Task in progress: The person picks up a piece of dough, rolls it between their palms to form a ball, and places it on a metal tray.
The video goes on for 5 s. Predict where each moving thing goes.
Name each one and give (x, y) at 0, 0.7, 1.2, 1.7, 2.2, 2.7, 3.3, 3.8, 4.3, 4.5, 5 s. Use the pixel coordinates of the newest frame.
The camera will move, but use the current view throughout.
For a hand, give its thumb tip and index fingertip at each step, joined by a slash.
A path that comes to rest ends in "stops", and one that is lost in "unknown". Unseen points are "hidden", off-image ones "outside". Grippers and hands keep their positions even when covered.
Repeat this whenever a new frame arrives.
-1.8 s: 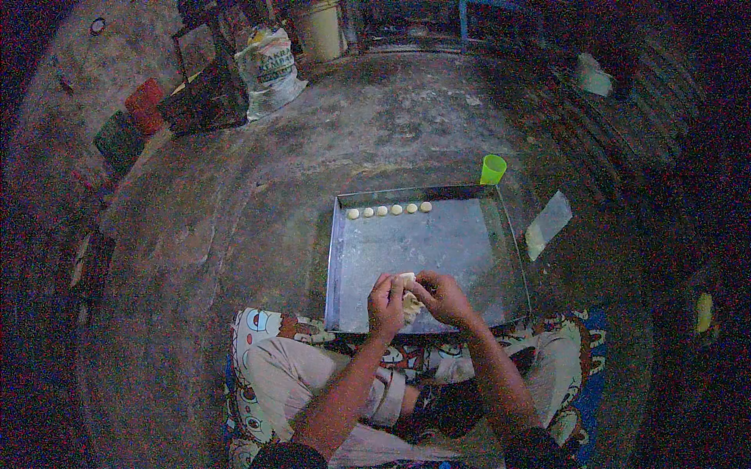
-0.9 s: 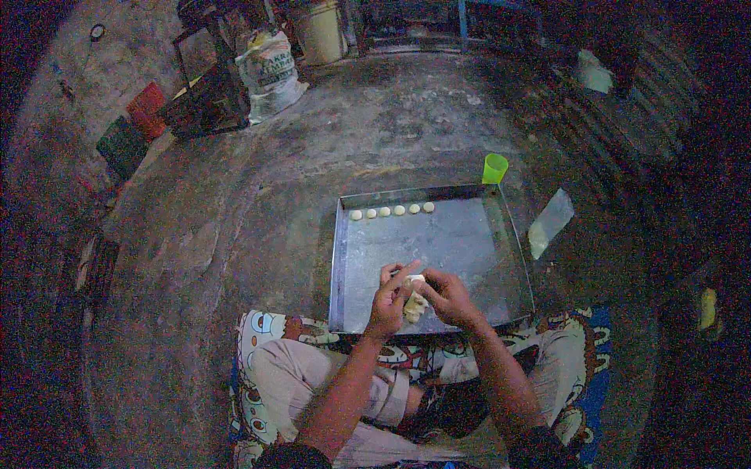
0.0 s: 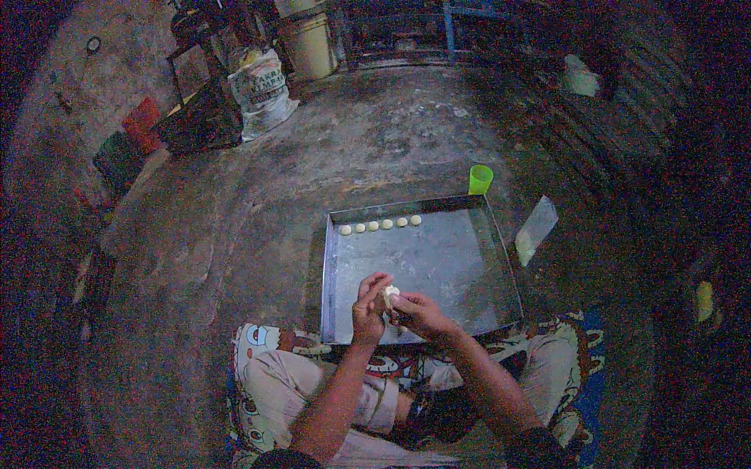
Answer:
small piece of pale dough: (391, 295) (361, 290) (383, 283) (418, 294) (401, 300) (399, 276) (384, 298) (377, 319) (392, 291) (379, 293) (374, 290)
left hand: (380, 290)/(389, 281) (357, 288)/(372, 287) (379, 291)/(383, 283) (409, 296)/(410, 291) (402, 306)/(398, 297) (390, 272)/(397, 277) (375, 295)/(377, 299) (373, 311)/(376, 314) (388, 296)/(393, 298) (372, 295)/(378, 297) (373, 298)/(370, 283)
right hand: (397, 295)/(387, 306) (367, 295)/(363, 295) (387, 273)/(385, 285) (414, 293)/(425, 297) (398, 285)/(398, 298) (399, 283)/(403, 275) (390, 296)/(398, 306) (376, 323)/(384, 314) (391, 289)/(393, 292) (382, 287)/(384, 293) (377, 290)/(379, 284)

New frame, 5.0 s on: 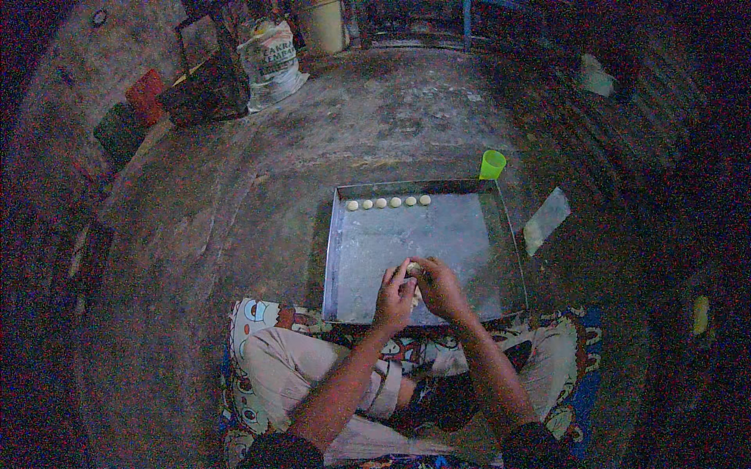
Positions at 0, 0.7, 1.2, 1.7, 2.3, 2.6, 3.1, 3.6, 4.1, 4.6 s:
small piece of pale dough: (413, 270) (392, 278) (409, 256) (384, 255) (399, 266) (390, 275) (398, 265) (394, 270) (393, 269) (421, 267)
left hand: (412, 279)/(408, 262) (385, 275)/(392, 272) (404, 270)/(405, 269) (374, 257)/(376, 257) (385, 268)/(393, 268) (395, 278)/(397, 266) (400, 274)/(402, 256) (394, 269)/(394, 264) (387, 268)/(397, 266) (410, 267)/(423, 260)
right hand: (417, 271)/(417, 264) (395, 285)/(396, 269) (410, 254)/(413, 256) (382, 263)/(386, 264) (397, 271)/(400, 271) (405, 262)/(384, 280) (400, 263)/(390, 272) (402, 273)/(398, 283) (398, 269)/(388, 281) (422, 261)/(414, 275)

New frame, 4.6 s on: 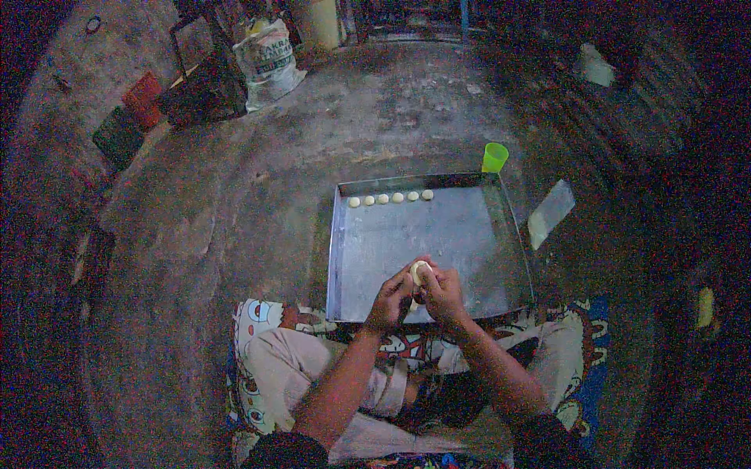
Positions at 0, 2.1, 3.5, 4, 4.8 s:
small piece of pale dough: (420, 272) (388, 270) (414, 262) (399, 259) (401, 249)
left hand: (408, 273)/(423, 264) (378, 263)/(395, 269) (404, 260)/(428, 257) (386, 248)/(401, 249) (394, 246)/(410, 249)
right hand: (421, 266)/(413, 281) (386, 291)/(390, 290) (419, 259)/(411, 273) (406, 263)/(398, 258) (402, 246)/(399, 265)

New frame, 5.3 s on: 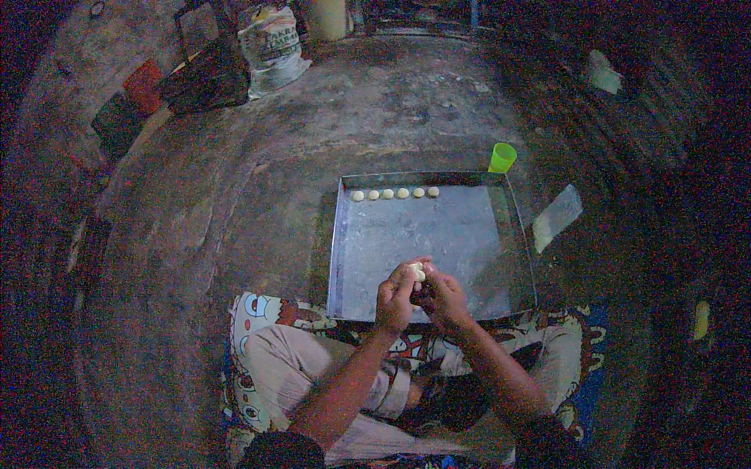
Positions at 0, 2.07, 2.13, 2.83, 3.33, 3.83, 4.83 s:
small piece of pale dough: (417, 273) (436, 279) (430, 277) (441, 276) (432, 275) (469, 261) (467, 271)
left hand: (411, 268)/(424, 262) (431, 268)/(436, 272) (426, 268)/(436, 272) (437, 277)/(447, 275) (421, 265)/(432, 268) (468, 265)/(469, 253) (455, 273)/(464, 278)
right hand: (429, 268)/(412, 275) (432, 290)/(446, 275) (428, 285)/(441, 271) (437, 279)/(441, 273) (431, 290)/(431, 264) (474, 259)/(478, 258) (451, 286)/(456, 268)

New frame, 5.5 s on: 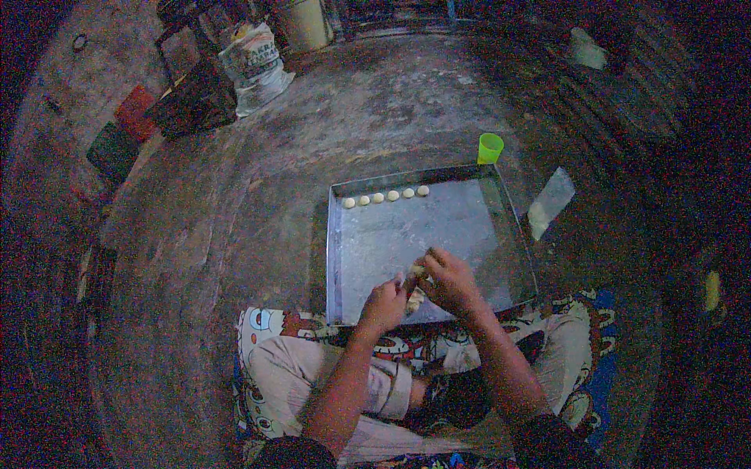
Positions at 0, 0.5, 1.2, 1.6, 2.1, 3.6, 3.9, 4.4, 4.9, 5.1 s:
small piece of pale dough: (418, 272) (411, 289) (401, 294) (408, 293) (375, 285) (408, 292) (409, 294) (396, 297) (398, 308) (407, 301)
left hand: (408, 271)/(408, 290) (404, 284)/(420, 290) (386, 283)/(403, 301) (395, 289)/(417, 287) (368, 277)/(386, 276) (416, 296)/(420, 269) (419, 301)/(420, 276) (404, 298)/(390, 271) (407, 304)/(392, 271) (406, 309)/(400, 291)
right hand: (418, 277)/(424, 267) (413, 299)/(408, 280) (394, 306)/(410, 296) (406, 292)/(409, 310) (371, 298)/(373, 295) (414, 282)/(407, 286) (417, 286)/(413, 272) (405, 284)/(400, 303) (402, 293)/(409, 298) (411, 287)/(412, 296)

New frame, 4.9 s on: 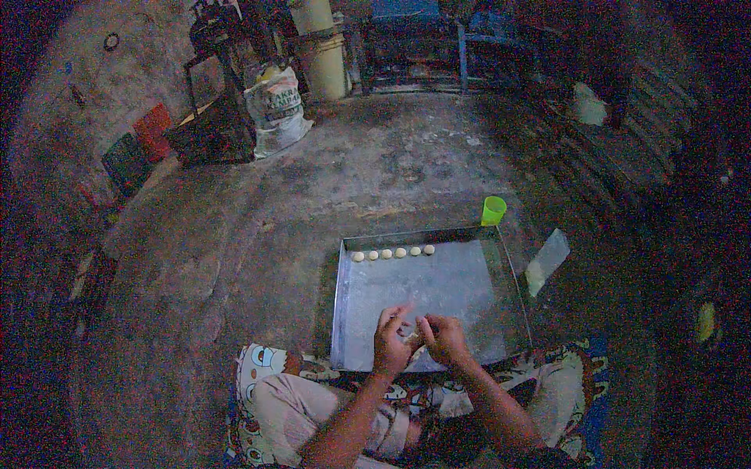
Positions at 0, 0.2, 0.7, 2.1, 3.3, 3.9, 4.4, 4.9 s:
small piece of pale dough: (414, 332) (420, 327) (424, 340) (425, 318) (426, 314) (416, 315) stops
left hand: (421, 329)/(411, 306) (419, 334)/(416, 321) (419, 334)/(424, 331) (422, 323)/(422, 312) (428, 316)/(427, 309) (414, 316)/(416, 312) (411, 315)/(415, 309) (419, 314)/(419, 309)
right hand: (418, 321)/(421, 326) (424, 317)/(423, 325) (426, 332)/(420, 343) (427, 311)/(420, 321) (427, 313)/(423, 326) (419, 309)/(423, 318) (414, 315)/(408, 320) (425, 313)/(419, 322)

